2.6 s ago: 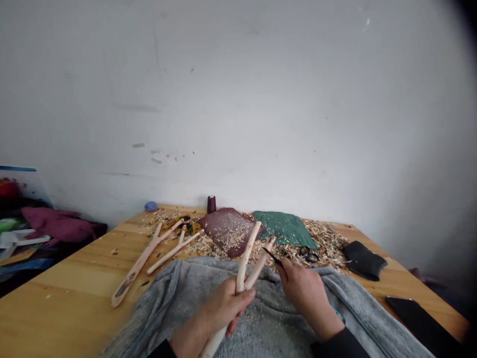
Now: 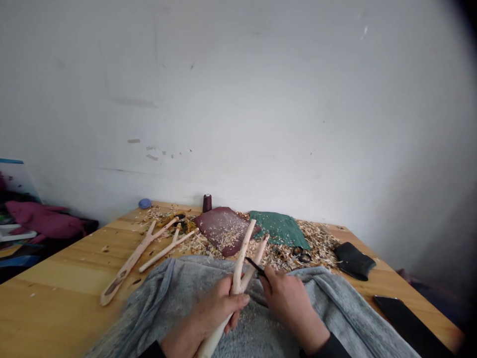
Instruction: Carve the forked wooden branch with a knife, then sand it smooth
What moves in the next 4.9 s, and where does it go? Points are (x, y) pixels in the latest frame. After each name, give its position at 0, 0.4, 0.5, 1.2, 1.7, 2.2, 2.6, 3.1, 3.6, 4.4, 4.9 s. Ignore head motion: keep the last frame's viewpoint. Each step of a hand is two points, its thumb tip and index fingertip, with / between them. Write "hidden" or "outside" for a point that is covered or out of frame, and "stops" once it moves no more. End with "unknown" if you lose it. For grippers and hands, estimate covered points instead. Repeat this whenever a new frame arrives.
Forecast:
peeled forked wooden branch: (236, 294) (238, 295) (237, 295) (233, 295) (229, 291) (228, 291) (227, 290) (231, 293) (230, 294) (226, 290) (228, 291)
black carving knife: (261, 271) (274, 260) (270, 264) (270, 264) (258, 272) (252, 281) (264, 268) (274, 261) (270, 265) (247, 290) (249, 287)
left hand: (249, 297)/(248, 288) (251, 299)/(249, 290) (251, 297)/(249, 290) (250, 291)/(253, 288) (246, 285)/(249, 284) (243, 283)/(245, 287) (241, 281)/(243, 293) (245, 291)/(242, 295) (239, 300)/(243, 294) (237, 295)/(239, 287) (237, 296)/(240, 288)
right hand: (265, 279)/(264, 283) (275, 268)/(276, 272) (272, 272)/(272, 276) (271, 269)/(275, 275) (263, 275)/(266, 282) (257, 282)/(260, 289) (264, 273)/(267, 282) (273, 267)/(275, 273) (269, 271)/(272, 277) (254, 292)/(255, 298) (257, 288)/(258, 294)

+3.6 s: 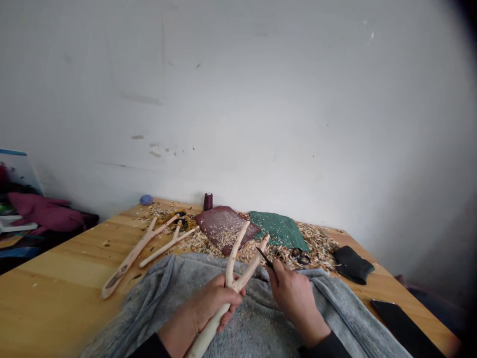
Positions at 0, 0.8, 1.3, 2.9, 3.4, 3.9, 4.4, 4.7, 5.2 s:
peeled forked wooden branch: (230, 291) (226, 287) (228, 288) hidden (239, 301) (238, 304) (239, 307) stops
black carving knife: (270, 265) (247, 289) (249, 286) (248, 280) (271, 261) (273, 259) (269, 263) (252, 282) (260, 273)
right hand: (269, 271)/(272, 277) (254, 291)/(254, 297) (256, 287)/(257, 293) (259, 287)/(257, 289) (278, 273)/(273, 274) (277, 270)/(275, 271) (275, 275)/(272, 280) (259, 288)/(259, 293) (264, 279)/(266, 285)

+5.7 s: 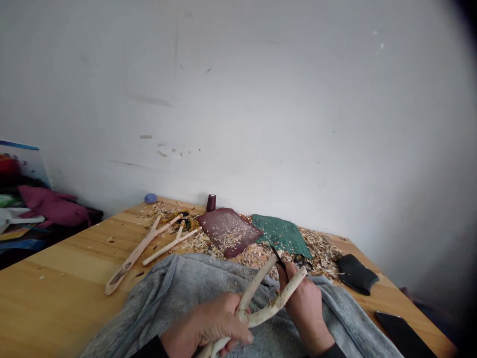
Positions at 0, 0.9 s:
peeled forked wooden branch: (243, 320) (242, 306)
black carving knife: (282, 264) (271, 275)
left hand: (255, 347)/(251, 320) (252, 324)/(248, 301)
right hand: (282, 268)/(284, 271) (272, 276)/(271, 278)

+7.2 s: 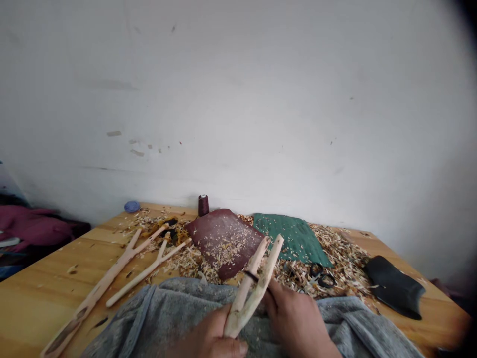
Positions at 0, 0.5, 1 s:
black carving knife: (257, 280) (263, 275) (271, 276)

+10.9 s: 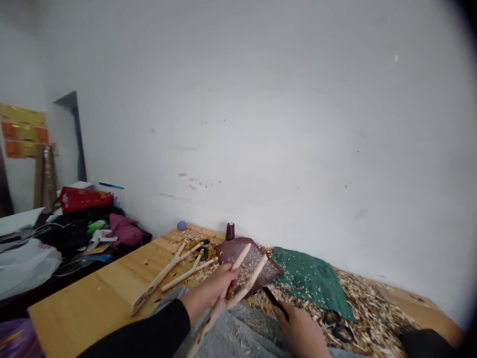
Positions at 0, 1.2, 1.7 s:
peeled forked wooden branch: (221, 305) (236, 322) (242, 330)
left hand: (241, 270)/(240, 275) (237, 269)/(261, 301) (243, 276)/(265, 314)
right hand: (280, 305)/(277, 312) (275, 305)/(273, 312) (271, 299)/(271, 305)

